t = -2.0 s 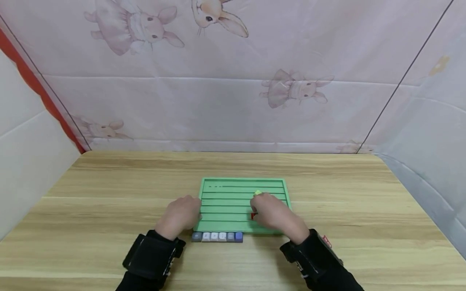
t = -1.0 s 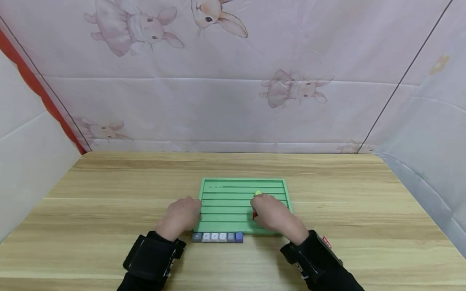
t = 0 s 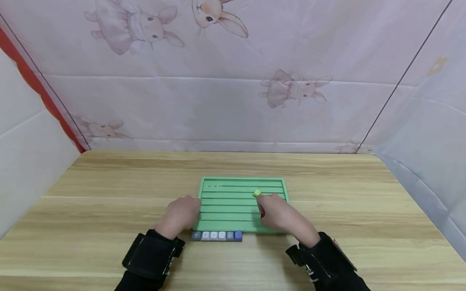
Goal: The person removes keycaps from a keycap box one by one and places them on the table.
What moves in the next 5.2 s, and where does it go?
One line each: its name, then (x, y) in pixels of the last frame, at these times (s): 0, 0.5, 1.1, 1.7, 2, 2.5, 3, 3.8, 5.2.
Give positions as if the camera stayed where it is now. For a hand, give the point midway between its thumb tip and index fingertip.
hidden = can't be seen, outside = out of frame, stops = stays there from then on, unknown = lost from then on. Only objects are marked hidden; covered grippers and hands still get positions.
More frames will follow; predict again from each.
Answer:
red keycap: (262, 213) (263, 215) hidden hidden hidden hidden hidden hidden (244, 236)
right hand: (262, 216) (262, 217) (262, 222) (258, 222) (251, 229) (245, 231) (245, 235) (249, 235) (243, 231)

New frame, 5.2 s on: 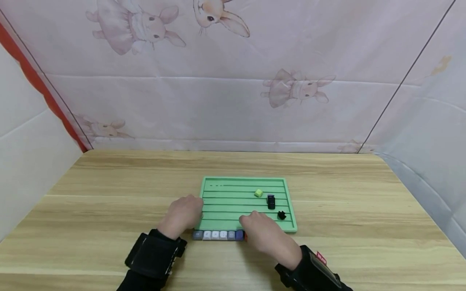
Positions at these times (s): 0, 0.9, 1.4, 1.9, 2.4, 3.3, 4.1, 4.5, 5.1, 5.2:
right hand: (244, 231) (264, 215) (274, 209) unknown

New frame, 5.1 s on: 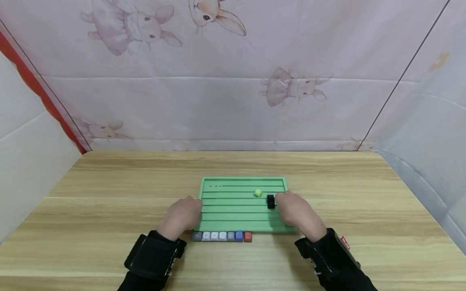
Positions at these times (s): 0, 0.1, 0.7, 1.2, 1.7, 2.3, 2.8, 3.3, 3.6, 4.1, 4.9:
right hand: (278, 208) (279, 209) (277, 206) (277, 208) (277, 209) (279, 210) (273, 215) (266, 224) (262, 227) (259, 234) (256, 235)

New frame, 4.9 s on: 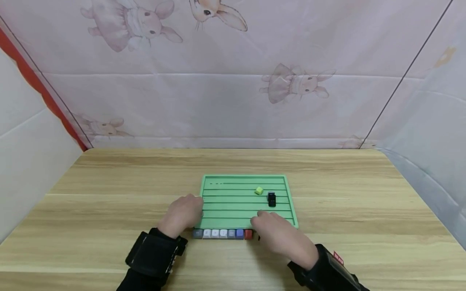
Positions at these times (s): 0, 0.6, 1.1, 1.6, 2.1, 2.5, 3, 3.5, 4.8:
right hand: (257, 233) (257, 229) (254, 228) (257, 228) (261, 216) (269, 203) (271, 196) (268, 199) (271, 202)

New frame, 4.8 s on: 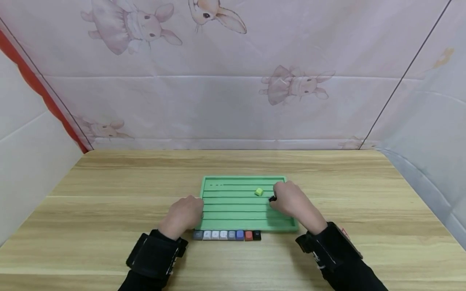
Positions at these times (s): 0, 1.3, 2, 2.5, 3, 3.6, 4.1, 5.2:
wide black keycap: (272, 199) (272, 204) (274, 204) (276, 204) (278, 204) (272, 215) (270, 226) (265, 240)
right hand: (271, 203) (272, 210) (274, 207) (273, 208) (274, 210) (273, 216) (272, 226) (267, 235)

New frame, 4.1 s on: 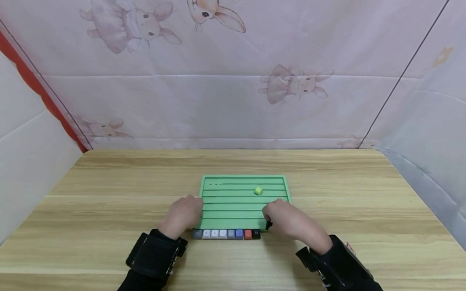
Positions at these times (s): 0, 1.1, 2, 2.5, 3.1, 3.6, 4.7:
wide black keycap: (269, 225) (264, 238) (265, 239) (265, 239) (264, 235) stops
right hand: (271, 224) (266, 233) (269, 233) (267, 235) (265, 232) (263, 230) (275, 208)

